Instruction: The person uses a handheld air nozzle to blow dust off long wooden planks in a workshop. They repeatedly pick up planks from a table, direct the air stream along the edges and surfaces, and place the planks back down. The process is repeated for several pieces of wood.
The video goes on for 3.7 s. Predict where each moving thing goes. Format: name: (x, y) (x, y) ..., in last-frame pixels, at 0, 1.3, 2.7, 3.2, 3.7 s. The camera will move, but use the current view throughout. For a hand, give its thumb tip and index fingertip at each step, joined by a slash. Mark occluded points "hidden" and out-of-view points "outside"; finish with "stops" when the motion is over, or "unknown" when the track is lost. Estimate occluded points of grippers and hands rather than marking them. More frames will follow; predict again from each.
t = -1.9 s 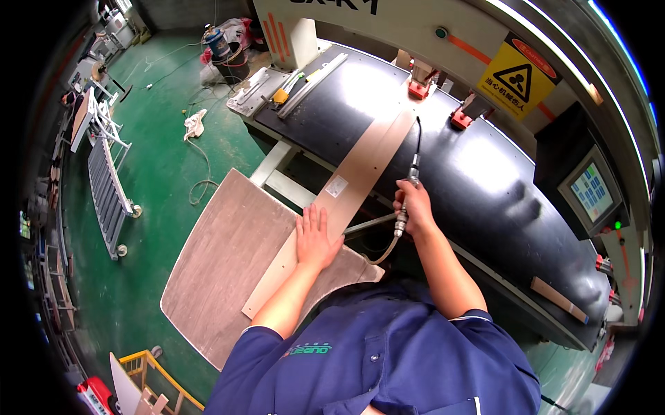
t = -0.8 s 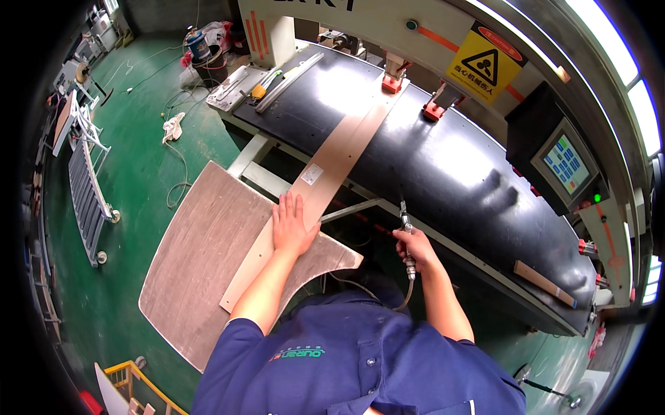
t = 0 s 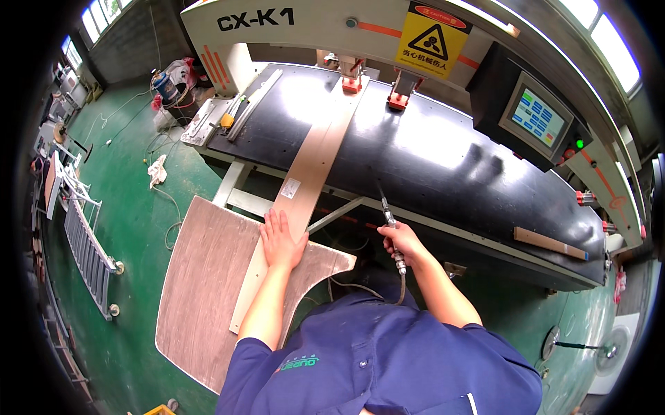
pair of long wooden planks with white label: hidden hidden hidden (292, 191) (278, 247)

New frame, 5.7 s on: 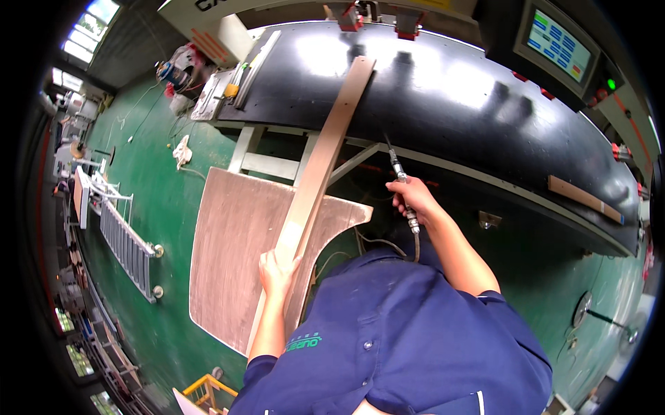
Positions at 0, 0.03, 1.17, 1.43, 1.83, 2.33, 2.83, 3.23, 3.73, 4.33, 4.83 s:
air blow gun with long black nozzle: (399, 171) (402, 173) (393, 160) (379, 136) (317, 167) (312, 250) (306, 318) (268, 352) (241, 374) (228, 397) (231, 401)
pair of long wooden planks with white label: (299, 216) (302, 213) (293, 246) (271, 329) (283, 338) outside outside outside outside outside outside
left hand: (296, 260)/(273, 254) (296, 260)/(274, 254) (305, 271)/(290, 270) (308, 287)/(286, 278) (314, 301)/(292, 295) (325, 377)/(304, 376) (314, 405)/(296, 396) (279, 407)/(262, 397) (257, 410)/(243, 399) outside/(231, 408) (241, 414)/(244, 410)
right hand: (384, 184)/(388, 188) (383, 184)/(388, 188) (381, 175)/(388, 182) (372, 161)/(373, 157) (328, 180)/(315, 170) (342, 254)/(317, 252) (335, 323)/(320, 318) (293, 355)/(278, 350) (262, 378)/(247, 373) (240, 399)/(233, 396) (241, 401)/(236, 400)

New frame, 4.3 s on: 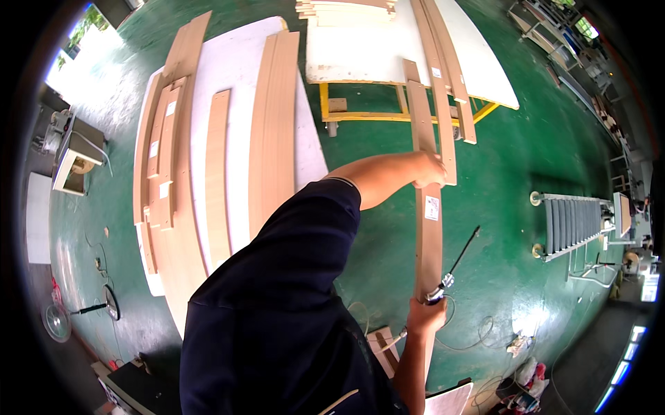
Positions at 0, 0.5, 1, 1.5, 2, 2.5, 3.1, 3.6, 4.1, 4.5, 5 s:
air blow gun with long black nozzle: (441, 289) (439, 244) (439, 270) (429, 346) (429, 319) (422, 275) (416, 316) (412, 345) (428, 332) (433, 277) (383, 294)
pair of long wooden planks with white label: (428, 192) (431, 169) (429, 169) (417, 174) (424, 184) (416, 159) (401, 112) (416, 97) (416, 51) stops
pair of long plain wooden planks: (279, 124) (279, 124) (279, 124) (279, 124) (279, 124) (279, 124) (279, 124) (279, 124) (279, 124) (279, 124) (281, 154)
left hand: (417, 184)/(438, 189) (418, 179)/(414, 179) (421, 204)/(420, 209) (418, 163)/(417, 169) (421, 147)/(423, 158) (414, 164)/(414, 173) (404, 148)/(402, 152) (413, 161)/(407, 167) (380, 154)/(362, 137) (286, 217)/(263, 201) (304, 234)/(280, 229)
right hand: (419, 301)/(432, 302) (422, 257)/(431, 259) (427, 272)/(437, 264) (414, 337)/(421, 331) (409, 315)/(420, 304) (407, 275)/(417, 263) (401, 310)/(408, 297) (390, 341)/(405, 325) (404, 331)/(416, 314) (408, 285)/(413, 270) (362, 298)/(368, 290)

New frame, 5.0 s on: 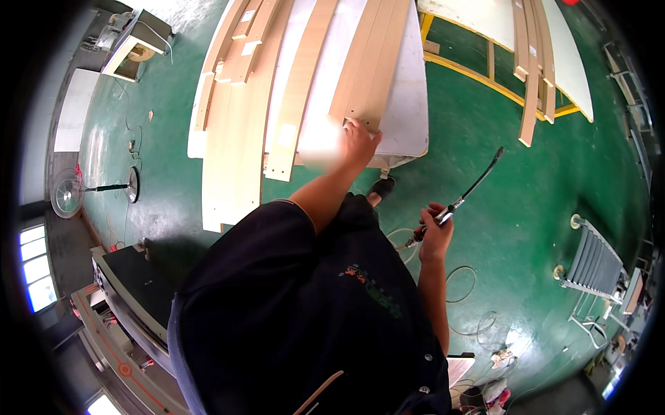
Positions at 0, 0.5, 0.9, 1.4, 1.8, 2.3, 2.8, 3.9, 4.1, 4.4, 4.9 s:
air blow gun with long black nozzle: (447, 214) (452, 211) (441, 179) (419, 150) (421, 175) (426, 200) (424, 221) (426, 238) (428, 245) (433, 251) (428, 273)
pair of long plain wooden planks: (378, 57) (385, 45) (388, 48) (396, 64) (403, 66) (408, 92) (411, 98) (420, 98) (421, 98) (427, 101) (445, 120)
left hand: (380, 133)/(357, 122) (381, 115)/(359, 98) (380, 138)/(364, 122) (383, 170)/(364, 149) (394, 179)/(375, 165) (407, 188)/(407, 187) (414, 180)/(413, 180) (421, 168)/(420, 169) (423, 171)/(423, 173) (428, 172)/(429, 172) (433, 196)/(437, 192)
right hand: (425, 209)/(432, 204) (429, 209)/(437, 204) (418, 182)/(426, 179) (400, 157)/(411, 153) (400, 182)/(414, 172) (407, 205)/(417, 198) (405, 220)/(416, 219) (407, 235)/(418, 232) (412, 239)/(423, 236) (419, 241)/(427, 238) (411, 261)/(421, 257)

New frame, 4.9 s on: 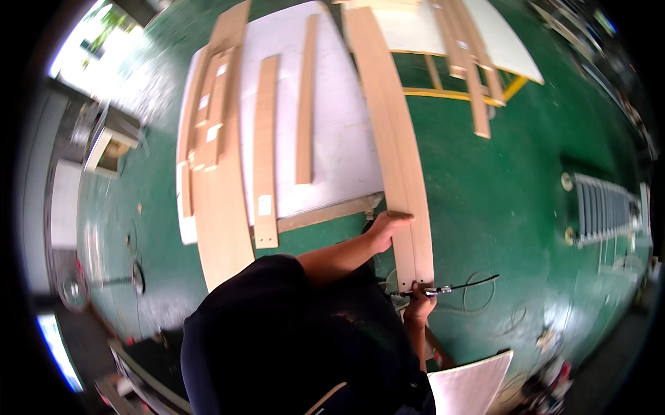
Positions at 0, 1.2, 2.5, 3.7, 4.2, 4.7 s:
air blow gun with long black nozzle: (434, 290) outside outside outside outside outside
pair of long plain wooden planks: (398, 145) (429, 399) outside outside outside outside
left hand: (412, 219)/(415, 214) (395, 408)/(402, 402) outside outside outside outside
right hand: (414, 285)/(422, 279) (332, 409)/(329, 413) outside outside outside outside

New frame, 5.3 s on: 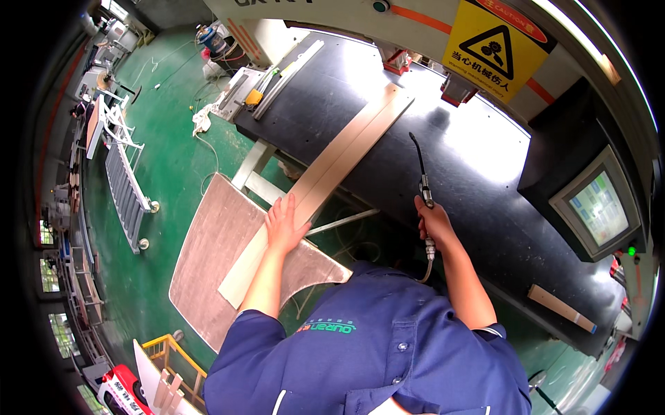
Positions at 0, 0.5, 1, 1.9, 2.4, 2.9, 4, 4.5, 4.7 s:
pair of long plain wooden planks: (310, 191) (311, 189) (311, 188) (324, 162) (333, 148) (333, 147) (314, 173) (310, 180) (309, 180)
left hand: (306, 225)/(290, 194) (308, 224)/(291, 193) (309, 223)/(291, 192) (337, 177)/(317, 150) (336, 177)/(314, 151) (332, 177)/(315, 154) (315, 210)/(283, 187) stops

